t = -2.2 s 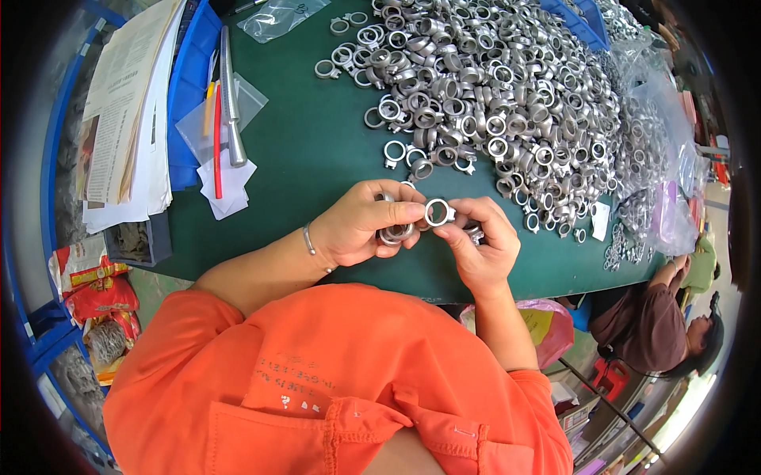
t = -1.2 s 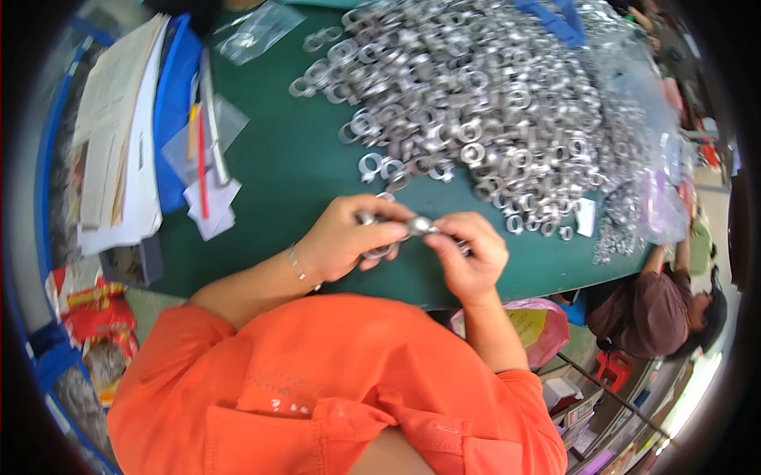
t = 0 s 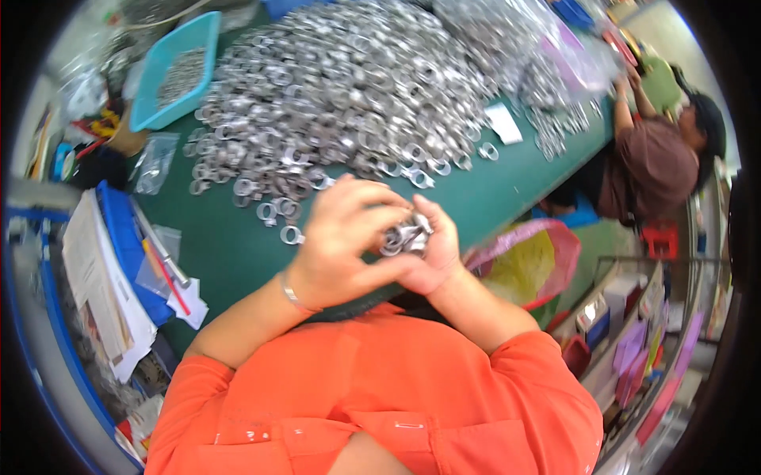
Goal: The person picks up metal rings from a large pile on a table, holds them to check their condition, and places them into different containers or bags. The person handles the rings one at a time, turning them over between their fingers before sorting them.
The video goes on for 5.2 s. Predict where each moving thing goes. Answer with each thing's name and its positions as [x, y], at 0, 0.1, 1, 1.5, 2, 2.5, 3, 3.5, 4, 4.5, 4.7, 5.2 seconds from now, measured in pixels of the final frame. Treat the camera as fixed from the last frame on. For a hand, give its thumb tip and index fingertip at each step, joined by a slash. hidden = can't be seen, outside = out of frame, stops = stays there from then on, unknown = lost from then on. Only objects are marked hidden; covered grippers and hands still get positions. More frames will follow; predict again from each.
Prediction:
bunch of silver metal rings: [405, 235] [502, 252] hidden hidden hidden hidden hidden hidden hidden hidden hidden hidden
silver metal ring: [291, 235] [291, 235] [291, 235] [329, 243] [346, 249] [331, 262] hidden hidden hidden hidden hidden hidden
silver metal ring: hidden hidden [305, 232] [323, 216] [323, 216] [323, 216] [328, 222] [329, 239] [320, 245] hidden hidden hidden
silver metal ring: hidden hidden hidden [305, 206] [305, 206] [305, 206] [305, 206] [305, 206] [305, 206] [308, 205] [299, 229] [304, 231]
left hand: [399, 251]/[396, 216] [347, 223]/[353, 210] [307, 247]/[303, 232] [301, 245]/[303, 237] [336, 264]/[335, 253] [319, 249]/[339, 253] [316, 249]/[319, 248] [327, 256]/[325, 246] [328, 258]/[322, 245] [284, 232]/[285, 231] [306, 237]/[307, 232] [314, 248]/[309, 240]
right hand: [427, 195]/[403, 202] [523, 228]/[510, 225] [545, 217]/[552, 212] [339, 258]/[338, 248] [356, 251]/[354, 227] [346, 268]/[343, 256] [337, 238]/[337, 226] [340, 251]/[330, 222] [336, 249]/[328, 229] [319, 214]/[322, 202] [323, 229]/[315, 226] [323, 246]/[317, 220]

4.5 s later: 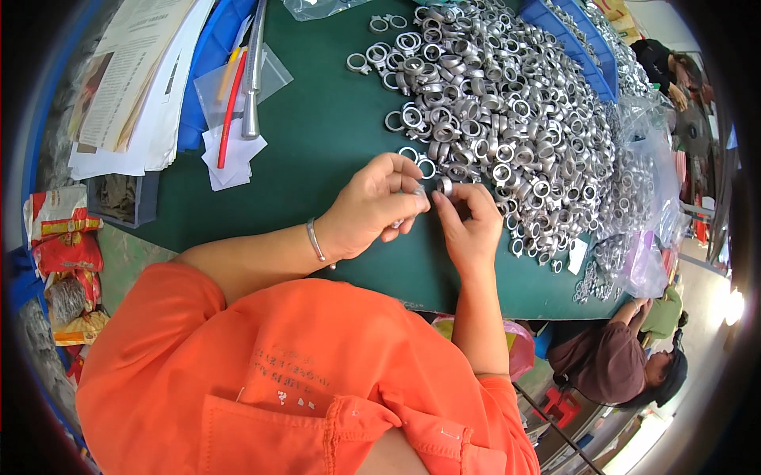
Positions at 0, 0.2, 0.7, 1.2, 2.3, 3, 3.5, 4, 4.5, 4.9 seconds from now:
silver metal ring: [445, 186] [439, 207] [444, 214] [442, 220] hidden hidden hidden hidden hidden hidden
silver metal ring: hidden hidden hidden hidden [439, 222] [407, 224] hidden hidden hidden hidden
silver metal ring: hidden hidden hidden hidden hidden [468, 177] [439, 221] [443, 221] [427, 209] hidden
silver metal ring: hidden hidden hidden hidden hidden hidden [463, 187] [463, 187] [463, 187] [437, 216]
bunch of silver metal rings: [407, 204] [400, 201] [399, 217] [399, 207] [399, 217] [396, 233] [399, 222] [398, 218] [398, 217] [396, 210]
left hand: [423, 195]/[418, 192] [431, 215]/[429, 208] [428, 230]/[433, 220] [429, 213]/[434, 210] [424, 231]/[428, 229] [419, 207]/[423, 221] [426, 222]/[430, 220] [423, 231]/[423, 222] [422, 207]/[423, 206] [427, 224]/[430, 218]
right hand: [437, 197]/[449, 192] [440, 217]/[444, 213] [429, 231]/[445, 207] [433, 229]/[455, 214] [458, 220]/[454, 208] [472, 195]/[475, 179] [433, 238]/[443, 228] [439, 236]/[465, 210] [463, 205]/[471, 192] [431, 230]/[437, 224]

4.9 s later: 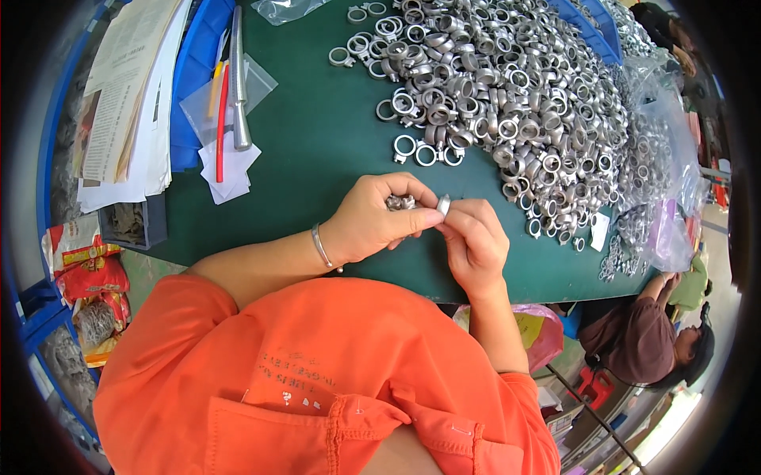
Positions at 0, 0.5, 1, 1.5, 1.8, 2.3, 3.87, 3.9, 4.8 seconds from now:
silver metal ring: [444, 205] [452, 218] [427, 220] hidden hidden hidden hidden hidden hidden
silver metal ring: hidden hidden hidden [476, 137] [450, 186] [444, 207] hidden hidden hidden
silver metal ring: hidden hidden hidden hidden hidden [451, 185] [451, 185] [451, 185] [448, 212]
bunch of silver metal rings: [401, 203] [402, 210] [404, 223] [402, 219] [396, 208] [394, 208] [394, 199] [391, 199] [405, 213]
left hand: [434, 216]/[437, 208] [424, 221]/[422, 212] [414, 189]/[442, 204] [415, 176]/[418, 205] [429, 190]/[429, 205] [433, 222]/[433, 218] [400, 159]/[421, 179] [401, 160]/[420, 177] [435, 223]/[436, 217]
right hand: [441, 221]/[445, 214] [441, 227]/[458, 202] [492, 183]/[472, 163] [475, 149]/[480, 138] [448, 200]/[461, 195] [468, 212]/[468, 201] [702, 183]/[706, 181] [697, 179]/[700, 173] [450, 219]/[455, 214]

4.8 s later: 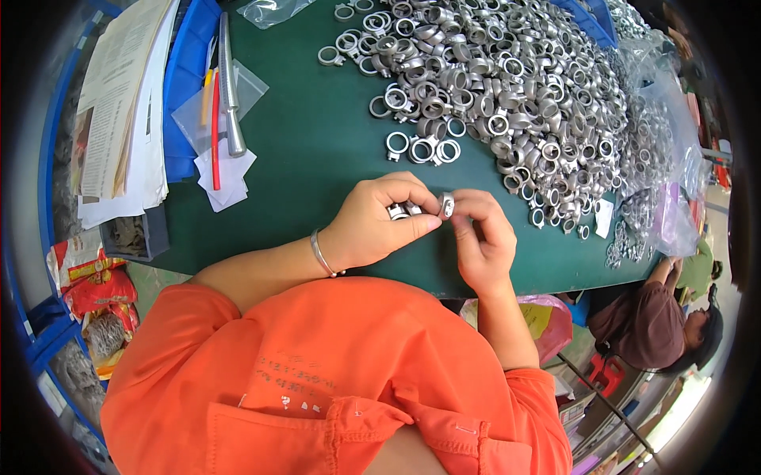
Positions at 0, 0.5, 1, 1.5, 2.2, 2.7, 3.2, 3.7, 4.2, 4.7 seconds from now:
silver metal ring: [447, 207] [478, 197] [477, 191] [496, 228] [480, 234] [479, 228] [479, 222] [478, 215] hidden hidden
silver metal ring: [448, 151] [448, 151] [447, 166] [472, 203] [438, 204] [401, 213] hidden hidden hidden hidden
silver metal ring: hidden hidden [451, 150] [451, 150] [451, 150] [451, 150] [437, 197] [451, 209] hidden hidden
silver metal ring: hidden hidden hidden [421, 151] [421, 151] [421, 151] [421, 151] [421, 151] [421, 151] [450, 192]
bunch of silver metal rings: [403, 210] [392, 195] [408, 244] [404, 223] [404, 214] [397, 221] [398, 200] [394, 218] [402, 243] [395, 230]
left hand: [434, 219]/[435, 212] [421, 202]/[416, 184] [404, 257]/[415, 236] [419, 214]/[428, 209] [429, 213]/[436, 206] [420, 196]/[420, 202] [424, 214]/[426, 206] [410, 201]/[422, 194] [423, 207]/[433, 222] [415, 193]/[423, 205]
right hand: [450, 213]/[455, 208] [479, 215]/[495, 192] [448, 183]/[454, 177] [462, 211]/[472, 210] [442, 225]/[458, 208] [471, 178]/[467, 171] [441, 207]/[441, 200] [445, 224]/[454, 198] [436, 168]/[442, 161] [449, 211]/[462, 185]

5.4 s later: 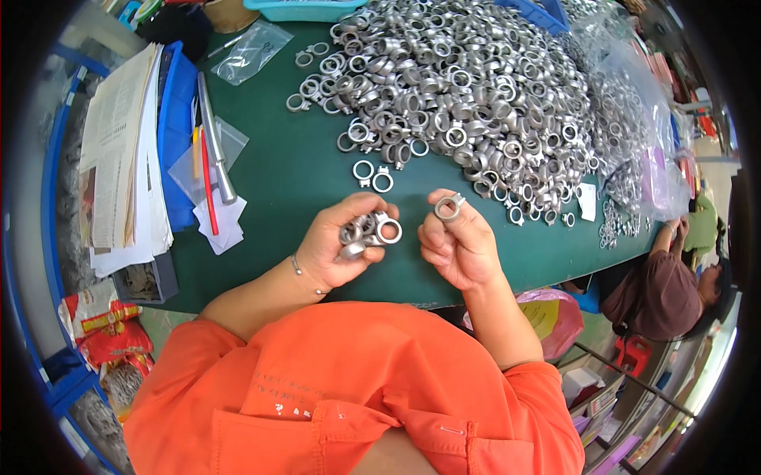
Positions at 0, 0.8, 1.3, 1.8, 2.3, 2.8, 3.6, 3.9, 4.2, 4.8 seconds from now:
bunch of silver metal rings: [367, 233] [548, 309] hidden hidden hidden hidden hidden hidden hidden hidden
silver metal ring: [382, 183] [382, 183] [382, 183] [382, 183] [445, 181] [438, 212] [462, 217] [405, 258] hidden hidden
silver metal ring: [363, 171] hidden hidden [389, 179] [424, 195] [422, 194] [422, 194] [422, 194] [424, 196] [432, 220]
left hand: [366, 193]/[376, 207] [448, 212]/[455, 208] [373, 170]/[378, 138] [394, 196]/[385, 161] [411, 211]/[412, 194] [415, 226]/[415, 216] [419, 233]/[427, 231] [414, 212]/[431, 235] [416, 217]/[415, 229] [417, 230]/[418, 220]
right hand: [452, 206]/[434, 197] [565, 308]/[569, 292] [513, 315]/[503, 311] [491, 217]/[493, 208] [447, 190]/[447, 182] [445, 226]/[439, 219] [468, 215]/[462, 203] [434, 245]/[430, 252] [429, 209]/[433, 202] [434, 225]/[434, 205]

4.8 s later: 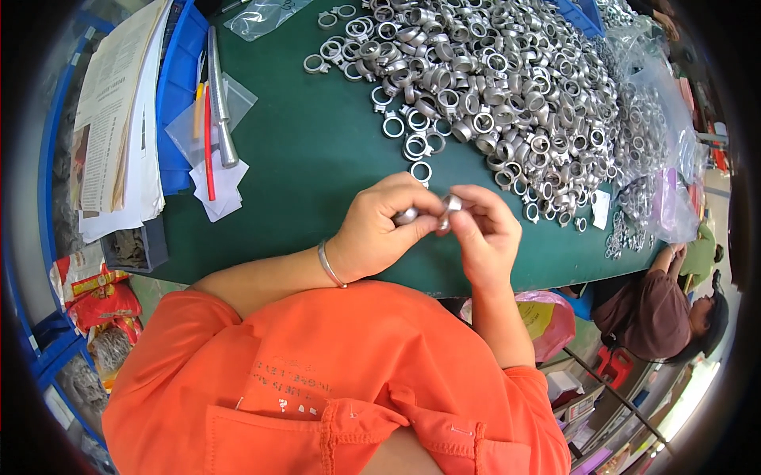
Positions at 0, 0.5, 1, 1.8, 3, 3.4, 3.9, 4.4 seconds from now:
silver metal ring: [451, 208] [395, 193] hidden hidden hidden hidden hidden hidden
silver metal ring: [420, 172] [420, 172] [412, 192] [471, 202] hidden hidden hidden hidden
silver metal ring: hidden hidden [441, 173] [441, 173] [439, 184] [439, 207] [438, 201] [456, 208]
bunch of silver metal rings: hidden hidden [383, 175] [402, 197] [401, 205] [409, 207] [400, 201] [402, 212]
left hand: [434, 216]/[436, 206] [392, 158]/[402, 160] [401, 174]/[409, 160] [403, 158]/[416, 169] [418, 179]/[420, 190] [433, 195]/[437, 200] [434, 207]/[430, 208] [438, 224]/[440, 210]
right hand: [452, 213]/[454, 192] [432, 187]/[434, 175] [415, 203]/[420, 186] [479, 213]/[471, 203] [438, 198]/[442, 193] [466, 197]/[440, 211] [433, 218]/[441, 212] [447, 223]/[458, 192]

